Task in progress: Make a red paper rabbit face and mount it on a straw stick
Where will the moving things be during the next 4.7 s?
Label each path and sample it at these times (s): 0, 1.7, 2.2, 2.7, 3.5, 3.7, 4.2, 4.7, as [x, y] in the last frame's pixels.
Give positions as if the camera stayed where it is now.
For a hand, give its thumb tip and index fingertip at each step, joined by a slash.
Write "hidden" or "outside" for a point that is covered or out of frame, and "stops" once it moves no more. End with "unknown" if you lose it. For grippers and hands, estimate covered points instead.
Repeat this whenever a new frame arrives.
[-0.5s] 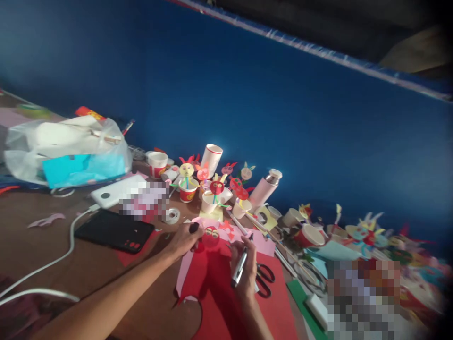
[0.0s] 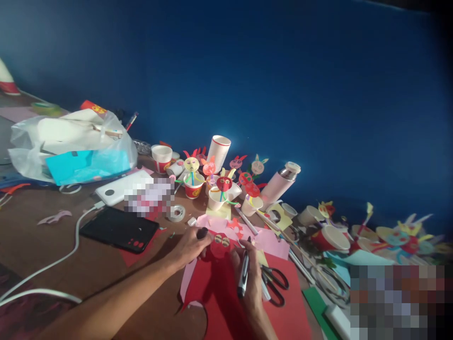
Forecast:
black and silver marker pen: [244, 273] hidden [261, 243] [256, 247] [252, 243] [251, 242] [191, 234] [183, 238]
black marker cap: [202, 233] [212, 245] [218, 248] [218, 249] [224, 253] [228, 239] [201, 223] [199, 221]
red paper rabbit face: [221, 244] [216, 255] stops
left hand: [215, 236]/[212, 244] [220, 253]/[222, 256] [225, 262]/[226, 262] [226, 262]/[226, 266] [222, 246]/[223, 262] [200, 231]/[208, 242] [174, 230]/[185, 241] [205, 240]/[207, 253]

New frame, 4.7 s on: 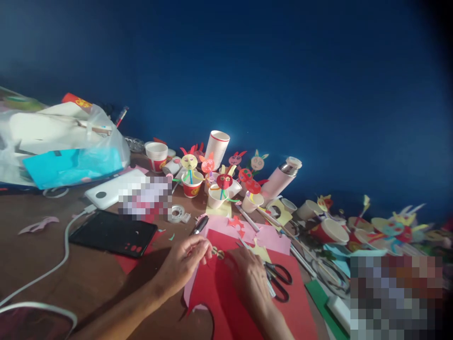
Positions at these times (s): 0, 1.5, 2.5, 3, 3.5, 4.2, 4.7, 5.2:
red paper rabbit face: [217, 254] [234, 237] [226, 229] stops
white glue stick: [270, 287] hidden hidden hidden hidden [266, 274] [266, 283] [256, 285]
left hand: [209, 243]/[211, 256] [225, 235]/[224, 238] [220, 233]/[219, 232] [220, 235]/[217, 235] stops
right hand: [232, 260]/[229, 257] [233, 247]/[242, 221] [236, 236]/[235, 246] [236, 237]/[236, 246] [238, 236]/[237, 247] [257, 265]/[257, 263] [264, 275]/[263, 274] [253, 278]/[252, 276]

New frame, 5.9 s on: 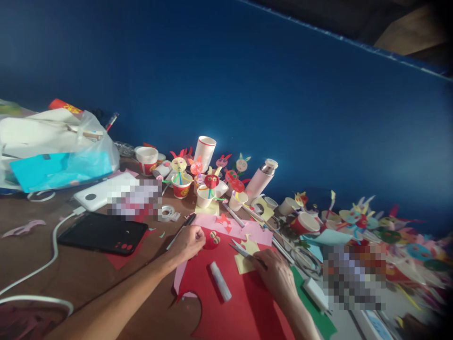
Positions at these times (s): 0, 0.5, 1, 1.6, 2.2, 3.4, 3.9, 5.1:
black-handled scissors: [251, 259] [264, 250] [267, 252] [254, 229] [247, 250] [258, 234] [207, 218] [202, 224]
yellow paper sheet with cutouts: [247, 257] [247, 257] [247, 257] [228, 224] [209, 202] [210, 179] [195, 170] [193, 189]
left hand: [205, 239]/[204, 242] [208, 238]/[209, 237] [211, 236]/[212, 241] [214, 230]/[218, 230] [202, 217]/[200, 225] [203, 196]/[204, 203] [198, 189]/[196, 194] [196, 202]/[195, 208]
right hand: [257, 260]/[254, 259] [264, 255]/[263, 252] [259, 255]/[264, 260] [243, 227]/[247, 233] [247, 252]/[245, 252] [254, 235]/[237, 242] [219, 245]/[209, 222] [211, 250]/[204, 232]

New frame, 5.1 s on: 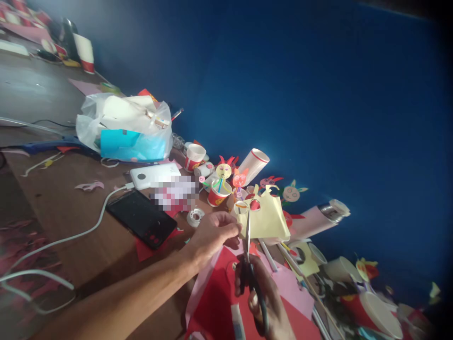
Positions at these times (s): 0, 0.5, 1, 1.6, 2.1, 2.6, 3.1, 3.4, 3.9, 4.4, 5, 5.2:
yellow paper sheet with cutouts: [265, 217] [265, 217] [265, 216] [264, 216] [265, 218] [250, 227] [251, 229] [254, 228] [255, 229] [254, 231] [259, 231] [261, 234]
left hand: [244, 225]/[239, 230] [245, 225]/[239, 229] [243, 225]/[239, 230] [243, 226]/[238, 230] [244, 229]/[240, 232] [244, 228]/[240, 232] [240, 229]/[240, 231] [241, 229]/[239, 233] [240, 230]/[238, 232] [238, 230]/[234, 232] [239, 234]/[235, 236] [239, 235]/[235, 237]
right hand: [252, 300]/[240, 263] [252, 297]/[239, 265] [251, 294]/[240, 265] [249, 289]/[241, 267] [251, 290]/[240, 265] [250, 288]/[242, 264] [249, 292]/[239, 263] [251, 291]/[241, 265] [250, 290]/[242, 266] [250, 291]/[241, 268] [252, 293]/[241, 271] [254, 297]/[242, 272]

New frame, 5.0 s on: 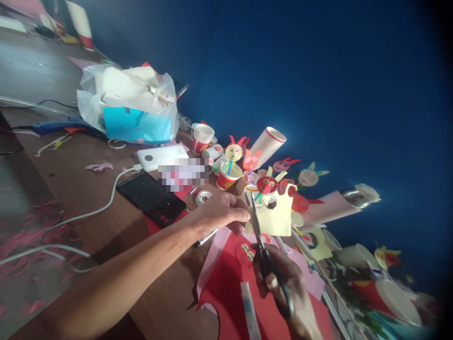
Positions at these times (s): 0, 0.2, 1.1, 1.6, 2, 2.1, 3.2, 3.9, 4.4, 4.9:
black-handled scissors: [258, 238] [258, 238] [257, 239] [255, 240] [255, 242] [255, 242] [254, 241] [254, 241] [270, 250] [319, 318]
yellow paper sheet with cutouts: [275, 213] [277, 217] [278, 221] [273, 221] [267, 216] [263, 213] [269, 233] stops
left hand: [252, 216]/[247, 218] [252, 217]/[247, 219] [249, 220]/[245, 221] [249, 222]/[244, 224] [247, 223]/[244, 226] [247, 224]/[243, 226] [246, 220]/[245, 223] [246, 221]/[245, 224] [250, 226]/[245, 229] [255, 219]/[248, 225]
right hand: [266, 275]/[253, 252] [268, 279]/[254, 254] [270, 279]/[254, 253] [269, 282]/[253, 256] [269, 282]/[253, 258] [269, 282]/[254, 258] [270, 285]/[254, 255] [268, 287]/[253, 257] [285, 291]/[266, 261] outside/[317, 321]

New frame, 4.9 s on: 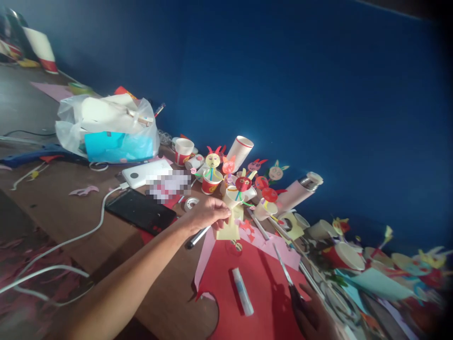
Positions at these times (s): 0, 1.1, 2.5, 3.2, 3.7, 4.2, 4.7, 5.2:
red paper rabbit face: [236, 247] [236, 247] [236, 247] hidden hidden hidden hidden [244, 255]
white glue stick: [242, 291] [242, 291] [257, 250] [247, 247] [248, 246] [248, 247] [291, 255] [271, 263]
black-handled scissors: [287, 276] hidden [305, 283] stops
small yellow paper strip: [229, 217] [247, 231] [237, 238] hidden hidden hidden hidden hidden
left hand: [233, 212]/[229, 218] [248, 227]/[244, 237] [232, 233]/[238, 239] [251, 245]/[250, 247] [254, 244]/[251, 251] [251, 246]/[250, 251] [244, 256]/[251, 258] [248, 251]/[255, 247]
right hand: [294, 304]/[294, 285] [248, 237]/[250, 247] [256, 259]/[253, 256] [247, 259]/[244, 261] [252, 260]/[246, 267] [260, 257]/[245, 266] [303, 258]/[298, 253] [259, 255]/[255, 259]

